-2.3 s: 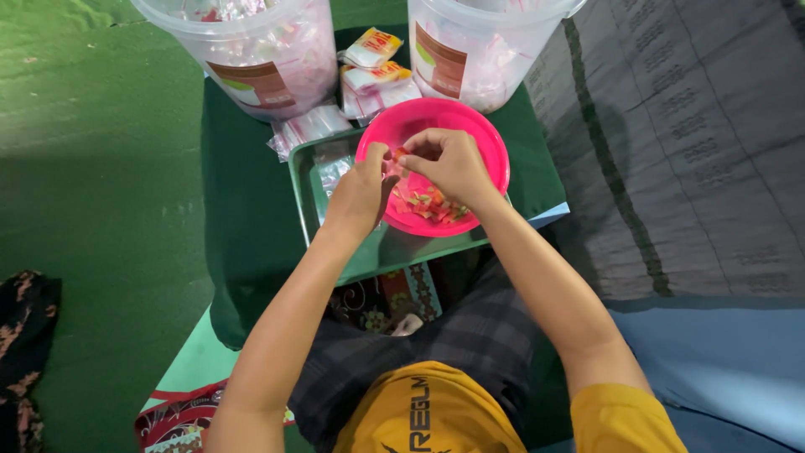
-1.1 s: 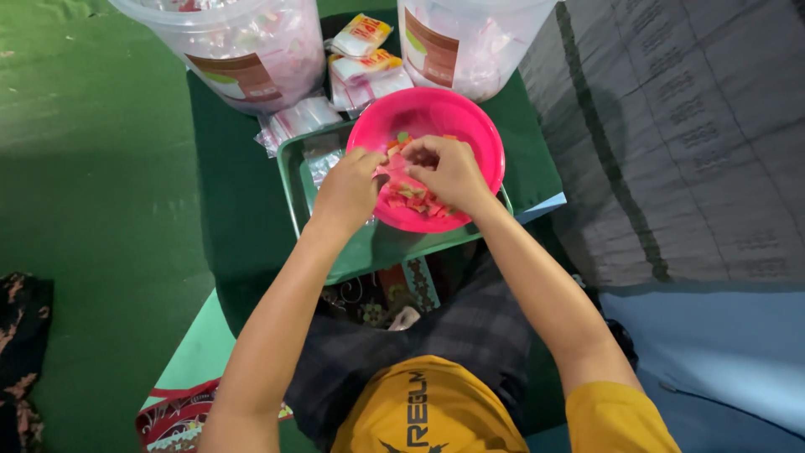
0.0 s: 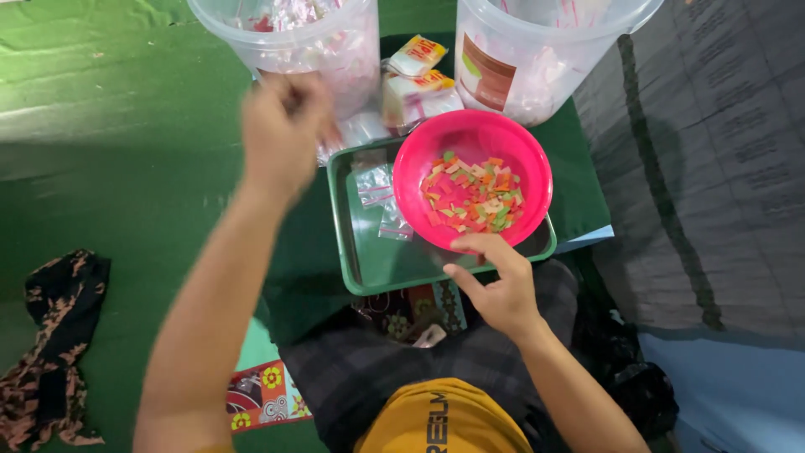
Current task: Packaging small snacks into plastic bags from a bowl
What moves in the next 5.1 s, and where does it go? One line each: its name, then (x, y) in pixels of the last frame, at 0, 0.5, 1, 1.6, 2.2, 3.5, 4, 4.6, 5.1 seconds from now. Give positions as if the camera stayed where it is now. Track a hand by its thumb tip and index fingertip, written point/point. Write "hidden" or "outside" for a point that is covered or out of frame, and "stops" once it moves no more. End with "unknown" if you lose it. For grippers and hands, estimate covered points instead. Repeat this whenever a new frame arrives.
small clear zip bag: (395, 220) (395, 220) (386, 235) (404, 307) (411, 309) (418, 308) (396, 295) (380, 282) (395, 221)
left hand: (328, 99)/(326, 110) (369, 198)/(367, 198) (388, 258)/(385, 257) (416, 335)/(412, 337) (405, 336)/(419, 322) (413, 310)/(410, 307) (402, 305)/(393, 297) (386, 296)/(377, 287) (398, 234)/(391, 221)
right hand: (445, 266)/(451, 248) (463, 325)/(464, 325) (428, 318)/(432, 292) (411, 329)/(417, 327) (434, 321)/(433, 323) (424, 308)/(423, 297) (457, 203)/(457, 195) (457, 189)/(462, 185) (458, 170)/(457, 159)

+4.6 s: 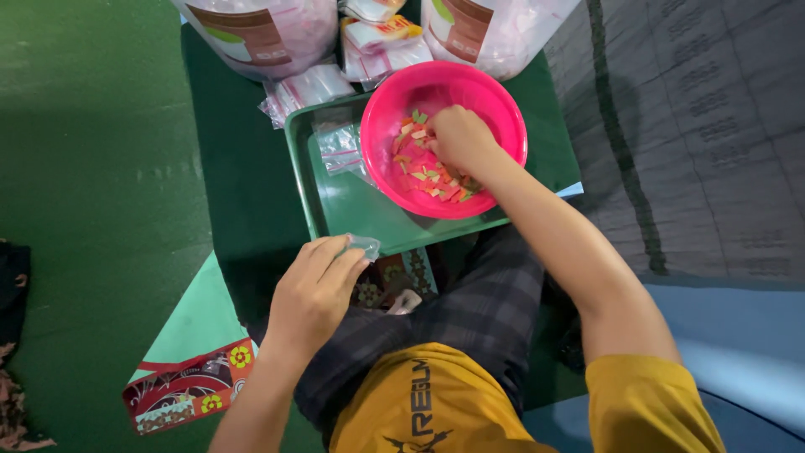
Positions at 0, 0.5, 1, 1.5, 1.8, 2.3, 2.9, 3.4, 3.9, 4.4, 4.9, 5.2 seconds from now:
small clear zip bag: (361, 248) (378, 178) (401, 144) (395, 144) (397, 142) (403, 158) (405, 241) (406, 265) hidden hidden hidden hidden
small clear zip bag: (338, 147) (338, 147) (338, 147) (338, 147) (338, 147) (338, 147) (338, 147) (338, 147) (338, 147) (336, 147) (349, 182) (341, 203)
small clear zip bag: hidden hidden hidden hidden hidden hidden hidden hidden hidden hidden (355, 186) (357, 205)
pinch of colorful snack pieces: hidden (431, 119) (416, 123) (403, 134) (406, 132) hidden hidden hidden hidden hidden hidden hidden
left hand: (367, 262)/(357, 253) (379, 194)/(371, 180) (413, 158)/(395, 126) (408, 157)/(391, 125) (407, 158)/(393, 124) (406, 156)/(399, 143) (399, 241)/(399, 232) (392, 256)/(390, 256) outside (345, 174)/(333, 167) (350, 208)/(344, 205) (366, 229)/(341, 214)
right hand: (430, 145)/(434, 141) (435, 122)/(432, 111) (416, 128)/(418, 110) (411, 138)/(408, 122) (416, 139)/(410, 122) (410, 166)/(414, 130) (412, 236)/(414, 229) (406, 254)/(407, 250) (446, 250)/(447, 239) (456, 268)/(455, 264) (426, 279)/(426, 275) (411, 279)/(411, 278)

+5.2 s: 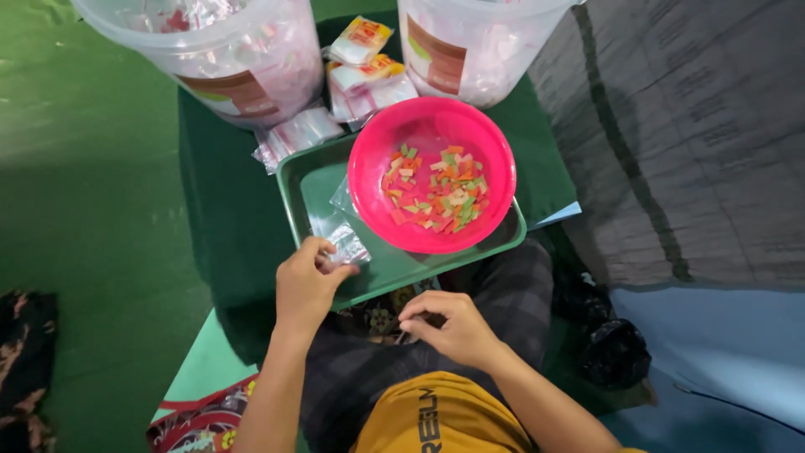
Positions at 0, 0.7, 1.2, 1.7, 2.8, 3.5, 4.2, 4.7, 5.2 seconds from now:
small clear zip bag: (332, 245) (381, 334) (389, 322) (398, 315) (384, 328) (400, 317) (397, 324) (386, 324) (333, 274)
small clear zip bag: (348, 245) (327, 262) stops
left hand: (358, 269)/(331, 257) (384, 328)/(356, 339) (363, 328)/(373, 326) (398, 335)/(397, 333) (393, 322)/(379, 320) (395, 322)/(392, 308) (386, 324)/(387, 322) (381, 326)/(378, 320) (331, 288)/(325, 285)
right hand: (402, 321)/(401, 320) (382, 333)/(381, 313) (408, 306)/(415, 304) (395, 341)/(401, 333) (393, 336)/(393, 326) (401, 317)/(399, 314) (405, 317)/(400, 314) (398, 338)/(395, 306) (415, 184)/(409, 163)

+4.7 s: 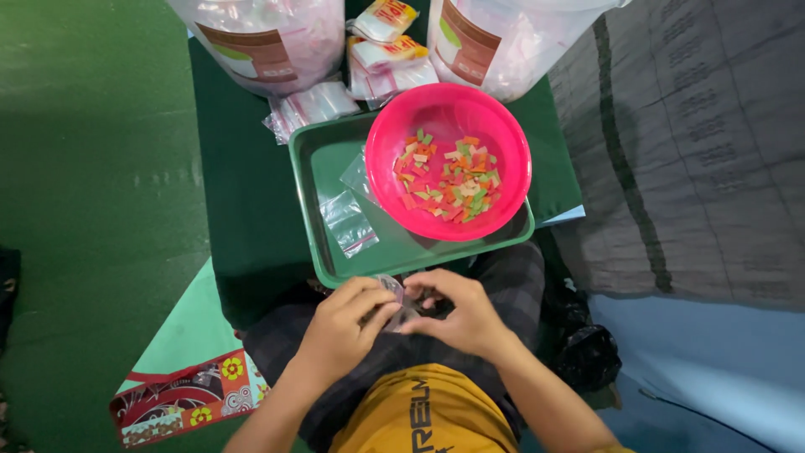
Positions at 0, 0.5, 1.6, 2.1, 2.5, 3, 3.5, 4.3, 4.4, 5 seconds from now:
small clear zip bag: (398, 303) (357, 246) (400, 163) (398, 162) (398, 167) (397, 169) (395, 162) (413, 240) (412, 251) (301, 50)
left hand: (394, 304)/(390, 299) (352, 260)/(346, 256) (403, 179)/(394, 145) (399, 171)/(393, 146) (396, 179)/(395, 154) (395, 184)/(392, 148) (395, 175)/(387, 131) (413, 241)/(409, 232) (413, 253)/(410, 248) (320, 52)/(329, 60)
right hand: (407, 319)/(407, 287) (432, 167)/(428, 146) (421, 150)/(423, 128) (434, 157)/(430, 146) (421, 198)/(424, 192) (432, 166)/(429, 160) (424, 168)/(422, 141) (418, 242)/(422, 232) (416, 251)/(419, 248) (458, 258)/(467, 232)

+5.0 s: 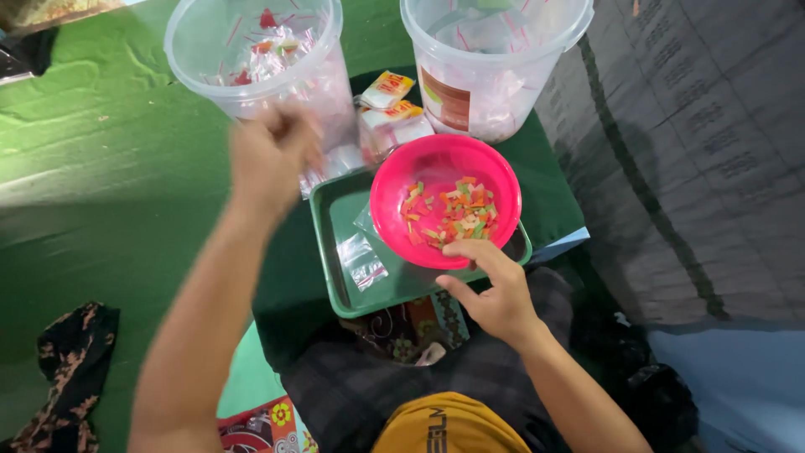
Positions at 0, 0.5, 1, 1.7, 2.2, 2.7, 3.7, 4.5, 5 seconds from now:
small clear zip bag: (361, 262) (361, 262) (364, 256) (367, 323) (366, 335) (365, 326) (306, 294) (310, 285) (386, 219)
left hand: (311, 125)/(316, 130) (346, 207)/(340, 197) (365, 267)/(357, 274) (395, 341)/(372, 346) (400, 351)/(401, 347) (409, 359)/(403, 361) (363, 326)/(363, 319) (376, 295)/(375, 291) (395, 206)/(395, 207)
right hand: (439, 277)/(444, 253) (485, 315)/(487, 314) (431, 336)/(437, 311) (412, 330)/(418, 312) (404, 339)/(408, 329) (401, 348)/(403, 350) (472, 200)/(457, 190) (459, 202)/(460, 195) (444, 181)/(441, 169)

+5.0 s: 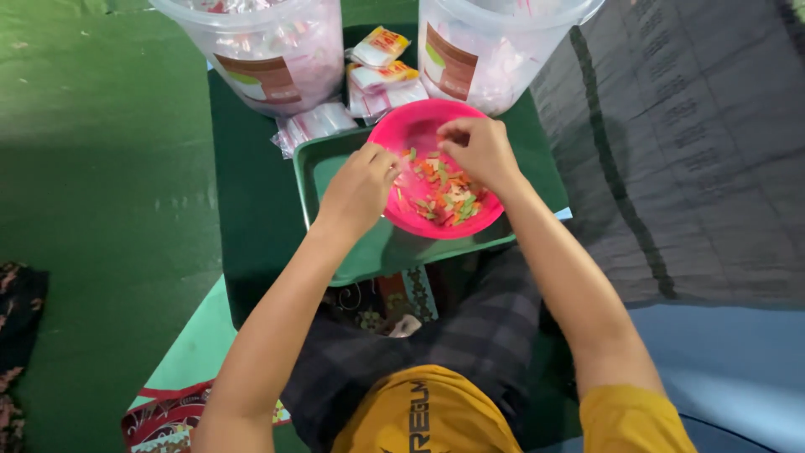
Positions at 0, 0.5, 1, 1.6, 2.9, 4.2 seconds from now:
small clear zip bag: (404, 176) (404, 168) (402, 154) (396, 175) (446, 180) (413, 183)
left hand: (394, 169)/(394, 170) (406, 164)/(403, 165) (395, 148)/(397, 149) (394, 162)/(392, 160) (442, 168)/(441, 172) (398, 195)/(405, 193)
right hand: (442, 148)/(440, 135) (416, 146)/(414, 133) (437, 147)/(433, 136) (437, 176)/(439, 175) (481, 148)/(472, 144) (428, 179)/(432, 174)

